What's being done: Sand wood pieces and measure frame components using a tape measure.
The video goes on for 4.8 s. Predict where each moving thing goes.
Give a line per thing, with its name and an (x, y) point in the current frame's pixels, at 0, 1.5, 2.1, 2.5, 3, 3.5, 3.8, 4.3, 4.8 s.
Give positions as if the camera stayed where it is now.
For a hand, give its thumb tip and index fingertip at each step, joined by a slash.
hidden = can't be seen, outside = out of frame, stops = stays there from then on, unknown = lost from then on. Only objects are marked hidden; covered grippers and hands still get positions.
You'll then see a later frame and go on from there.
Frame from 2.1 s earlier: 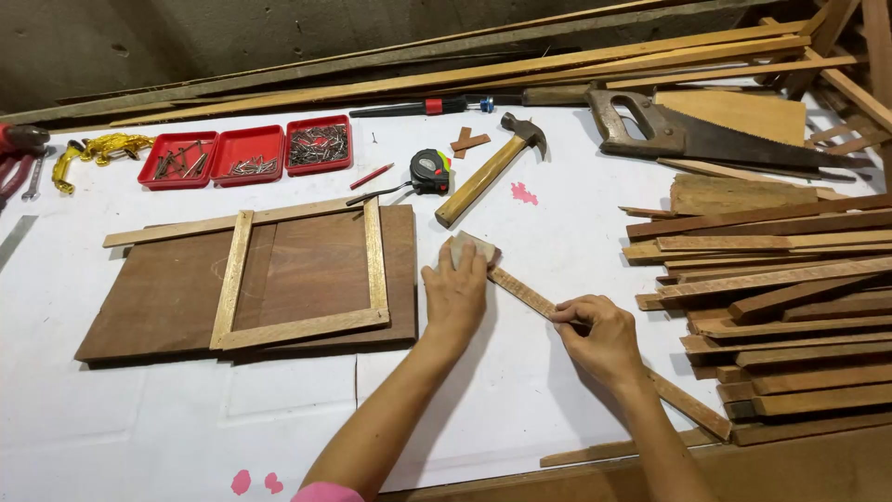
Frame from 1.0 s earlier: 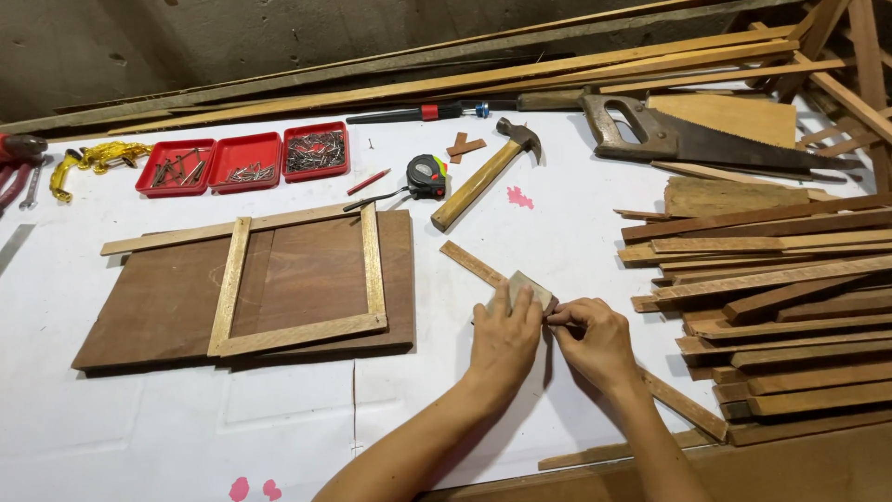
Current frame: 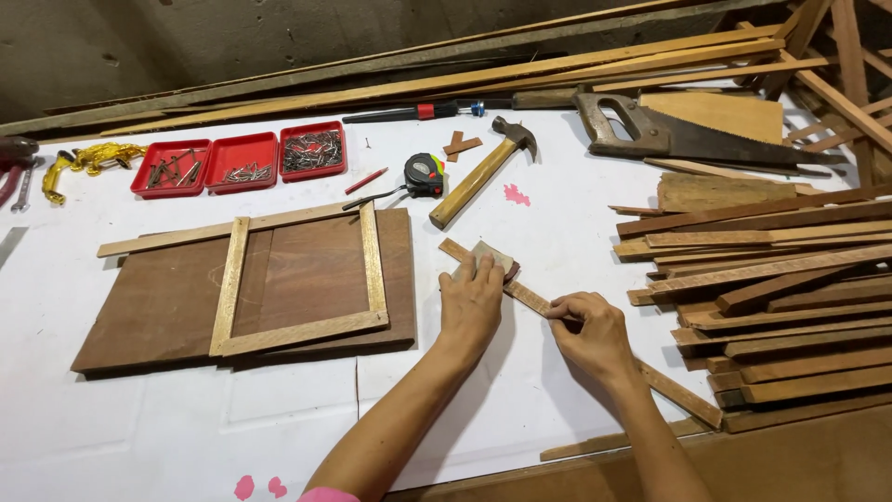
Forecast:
thin wooden strip: (581, 332) (499, 347) (482, 349) (479, 351) (472, 353) (471, 354) (467, 351) stops
folded sandpaper: (492, 265) (516, 311) (508, 342) (555, 315) (505, 337) (538, 314) (526, 321) (527, 321) (592, 293)
left hand: (484, 288)/(494, 266) (498, 310)/(499, 303) (469, 355)/(476, 351) (457, 359)/(472, 356) (462, 357)/(471, 350) (455, 357)/(468, 357) (453, 356)/(465, 355) (454, 355)/(468, 351) (447, 358)/(471, 332)
right hand: (553, 321)/(550, 318) (528, 365)/(513, 298) (519, 393)/(497, 337) (551, 346)/(541, 311) (502, 376)/(491, 339) (535, 340)/(527, 311) (525, 353)/(513, 322) (529, 345)/(516, 317) (585, 320)/(573, 286)

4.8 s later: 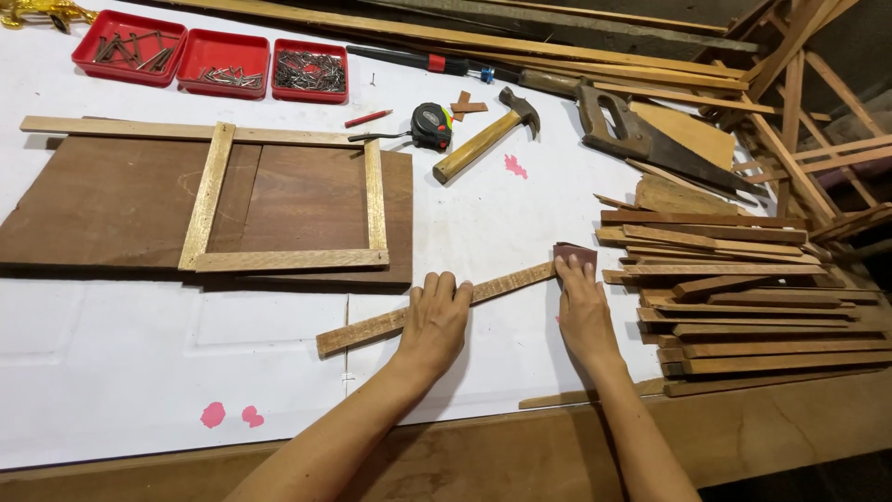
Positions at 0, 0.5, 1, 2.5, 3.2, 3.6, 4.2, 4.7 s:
folded sandpaper: (574, 268) (539, 274) (497, 284) (501, 280) (528, 261) (505, 268) (494, 283) (556, 253)
left hand: (435, 308)/(461, 287) (439, 307)/(459, 289) (451, 303)/(460, 302) (449, 305)/(461, 305) (456, 300)/(467, 298) (447, 305)/(459, 295) (447, 308)/(456, 301) (444, 309)/(454, 308)
right hand: (564, 291)/(558, 260) (530, 300)/(518, 269) (497, 319)/(486, 281) (497, 318)/(487, 283) (525, 293)/(517, 258) (504, 301)/(489, 271) (494, 319)/(479, 290) (552, 272)/(541, 251)

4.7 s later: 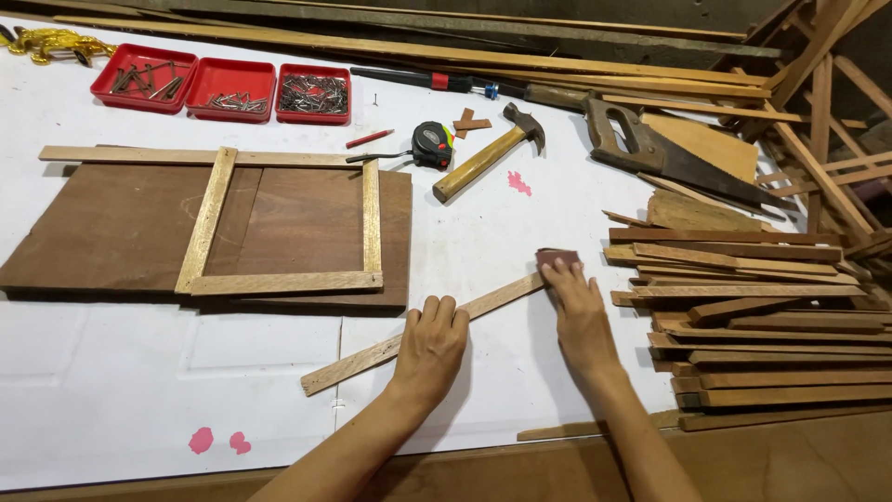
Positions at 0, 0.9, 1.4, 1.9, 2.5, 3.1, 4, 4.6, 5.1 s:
folded sandpaper: (559, 271) (494, 295) (562, 268) (542, 274) (488, 298) (524, 275) (498, 288) (502, 287) (566, 267)
right hand: (554, 290)/(543, 268) (497, 331)/(481, 302) (559, 291)/(548, 266) (542, 300)/(524, 277) (486, 337)/(473, 302) (526, 303)/(510, 273) (497, 324)/(485, 292) (502, 312)/(502, 279) (570, 292)/(552, 263)

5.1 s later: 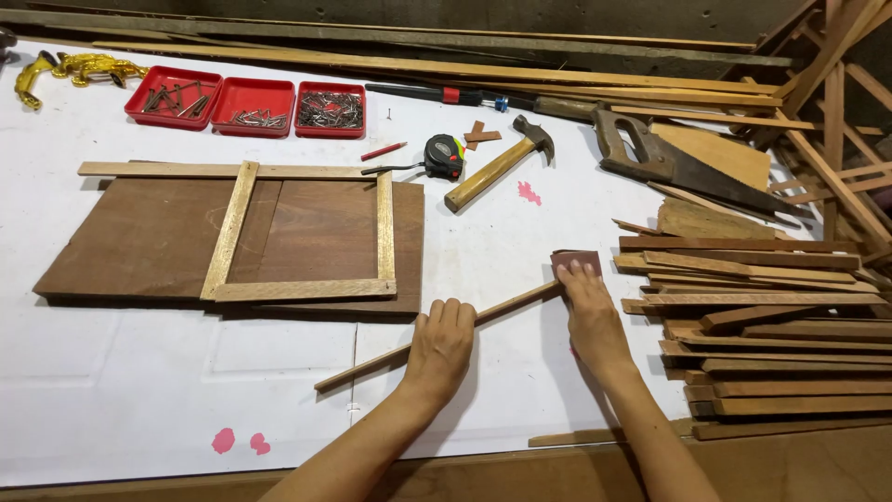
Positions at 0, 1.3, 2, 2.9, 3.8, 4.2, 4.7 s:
thin wooden strip: (456, 326) (457, 323) (461, 328) (349, 365) (291, 351) (282, 345) (274, 339)
folded sandpaper: (576, 272) (542, 289) (473, 312) (320, 348) (137, 353) (193, 348) (224, 345)
left hand: (445, 326)/(462, 331) (451, 325)/(461, 325) (503, 326)/(472, 303) (339, 379)/(314, 346) (167, 381)/(146, 359) (210, 375)/(200, 339) (240, 378)/(228, 340)
right hand: (580, 296)/(562, 268) (549, 323)/(521, 290) (501, 338)/(493, 310) (352, 386)/(337, 361) (280, 363)/(265, 346) (273, 360)/(258, 341) (271, 366)/(247, 350)

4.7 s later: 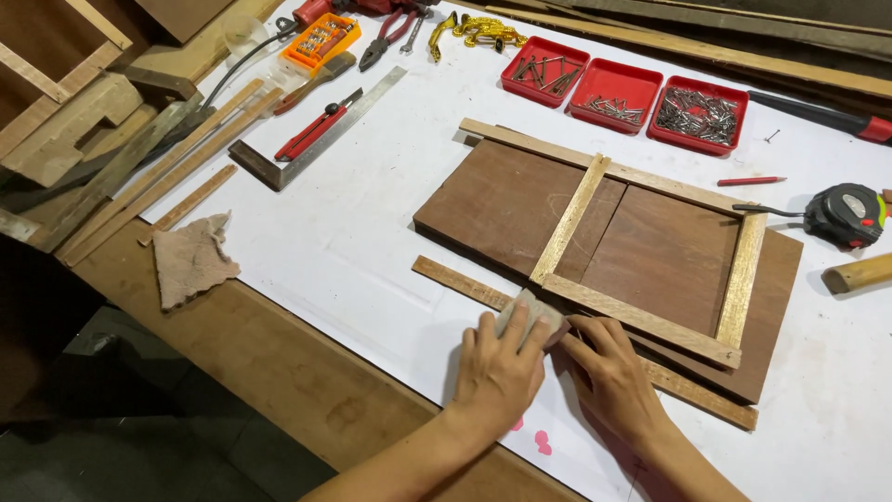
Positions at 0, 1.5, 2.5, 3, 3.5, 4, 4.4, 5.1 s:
folded sandpaper: (532, 322) (532, 315) (447, 270) (522, 312) (531, 314) (453, 286) (481, 290) (491, 296)
left hand: (535, 357)/(538, 321) (531, 345)/(534, 313) (456, 300)/(454, 273) (526, 342)/(527, 312) (538, 353)/(537, 316) (463, 313)/(460, 287) (485, 320)/(486, 293) (499, 325)/(495, 299)
right hand: (562, 359)/(549, 336) (565, 355)/(560, 332) (571, 349)/(555, 326) (572, 350)/(565, 324) (570, 351)/(560, 318) (561, 356)/(550, 330) (572, 355)/(558, 331) (563, 355)/(559, 334)

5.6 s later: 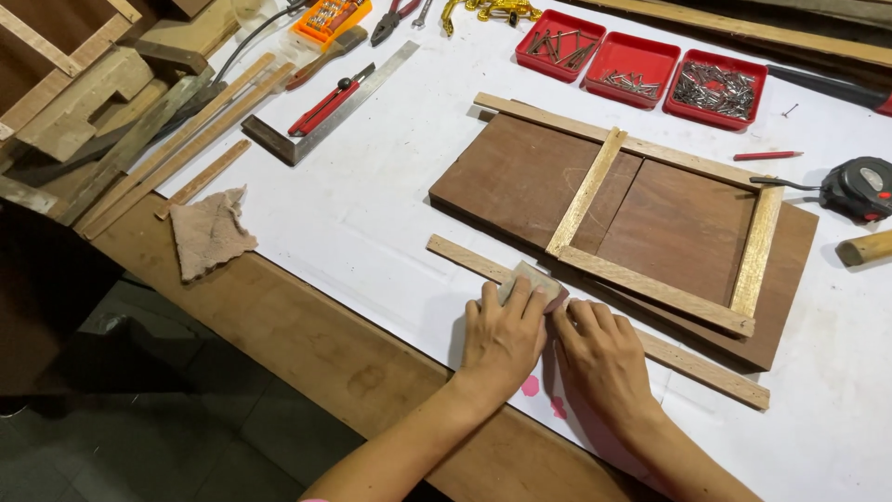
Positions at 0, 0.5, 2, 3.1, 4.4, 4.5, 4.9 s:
thin wooden strip: (592, 319) (593, 324) (594, 321) (583, 329) (386, 283) (362, 275) (278, 230)
folded sandpaper: (532, 290) (463, 259) (459, 267) (432, 340) (432, 340) (432, 340) hidden
left hand: (538, 323)/(537, 290) (471, 285)/(467, 260) (465, 297)/(460, 270) (520, 320)/(536, 301) (341, 298)/(352, 290) (317, 294)/(330, 280) (249, 259)/(258, 233)
right hand: (563, 335)/(558, 305) (561, 330)/(553, 303) (563, 326)/(556, 304) (568, 343)/(554, 301) (403, 289)/(371, 274) (377, 277)/(346, 268) (306, 231)/(266, 229)

